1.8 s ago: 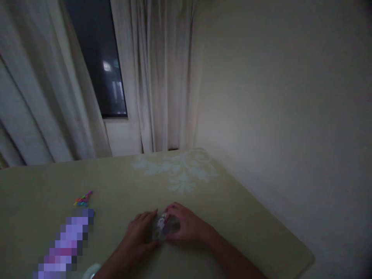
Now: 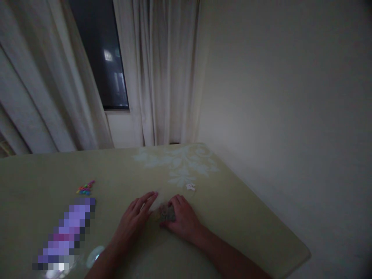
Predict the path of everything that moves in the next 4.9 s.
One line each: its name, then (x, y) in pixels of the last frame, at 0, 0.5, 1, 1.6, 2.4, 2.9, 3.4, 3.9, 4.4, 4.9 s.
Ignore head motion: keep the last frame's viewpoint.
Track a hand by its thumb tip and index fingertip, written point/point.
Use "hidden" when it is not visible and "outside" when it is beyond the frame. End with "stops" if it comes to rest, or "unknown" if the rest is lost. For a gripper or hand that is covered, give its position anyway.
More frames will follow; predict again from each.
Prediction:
bunch of colorful rubber bands: (166, 214) (163, 218) (160, 223) (161, 220) (170, 224) (172, 221) (175, 218) (172, 214) stops
left hand: (148, 208)/(156, 194) (147, 207)/(141, 193) (149, 207)/(150, 192) (147, 201)/(141, 195) (150, 229)/(150, 222) (168, 229)/(170, 208) (172, 228)/(176, 217) (164, 217)/(168, 211) (167, 227)/(170, 208) (161, 216)/(167, 207)
right hand: (159, 228)/(167, 207) (155, 232)/(150, 219) (160, 225)/(156, 226) (162, 224)/(157, 218) (166, 219)/(165, 218) (167, 222)/(164, 219) (172, 228)/(171, 219) (173, 213)/(169, 209) (170, 226)/(169, 214) (171, 211)/(168, 209)

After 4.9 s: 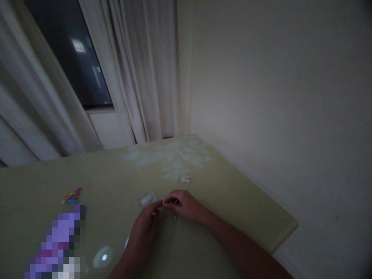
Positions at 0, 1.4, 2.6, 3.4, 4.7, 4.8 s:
small clear plastic bag: (146, 200) (146, 200) (146, 200) (144, 196) (139, 194) (138, 194)
bunch of colorful rubber bands: (167, 212) (165, 207) hidden (155, 209) (164, 222) (164, 222)
left hand: (157, 213)/(163, 204) (163, 217)/(165, 202) (160, 210)/(164, 205) (141, 201)/(140, 195) (137, 202)/(131, 195) (136, 203)/(131, 195)
right hand: (167, 207)/(164, 205) (165, 216)/(161, 204) (164, 208)/(159, 210) (163, 213)/(160, 201) (160, 202)/(154, 190) (160, 201)/(152, 192)

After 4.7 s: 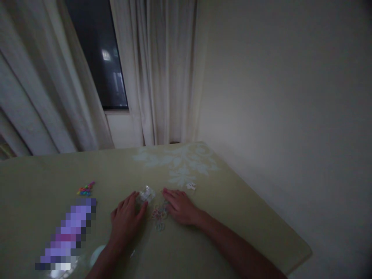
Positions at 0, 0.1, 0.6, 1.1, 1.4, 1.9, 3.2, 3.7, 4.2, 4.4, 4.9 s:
small clear plastic bag: (146, 195) (145, 194) (165, 205) stops
yellow rubber band: hidden hidden hidden hidden hidden hidden (167, 216) (154, 207) (159, 210) (160, 211) (165, 215)
left hand: (144, 202)/(138, 194) (142, 202)/(138, 194) (157, 214)/(158, 200) (163, 225)/(164, 230) (159, 216)/(159, 221) (145, 209)/(147, 213) (163, 220)/(166, 216) (152, 208)/(154, 203) (157, 210)/(160, 206) (158, 212)/(162, 209) (161, 218)/(168, 214)
right hand: (165, 206)/(160, 193) (165, 204)/(158, 194) (180, 216)/(168, 216) (183, 213)/(181, 215) (181, 215)/(180, 214) (182, 212)/(183, 213) (168, 214)/(169, 216) (177, 221)/(175, 220) (174, 226)/(174, 222) (175, 224)/(174, 221) (166, 218)/(169, 218)

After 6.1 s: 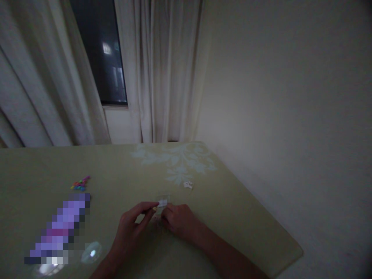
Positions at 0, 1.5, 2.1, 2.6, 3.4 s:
yellow rubber band: (156, 208) (157, 212) (161, 214) stops
left hand: (154, 210)/(158, 206) (154, 212)/(158, 207) (159, 216)/(164, 212) (159, 216)/(162, 213) (165, 215)/(166, 212)
right hand: (162, 220)/(164, 218) (169, 232)/(167, 229) (164, 217)/(164, 219) (160, 226)/(164, 213) (166, 216)/(167, 216)

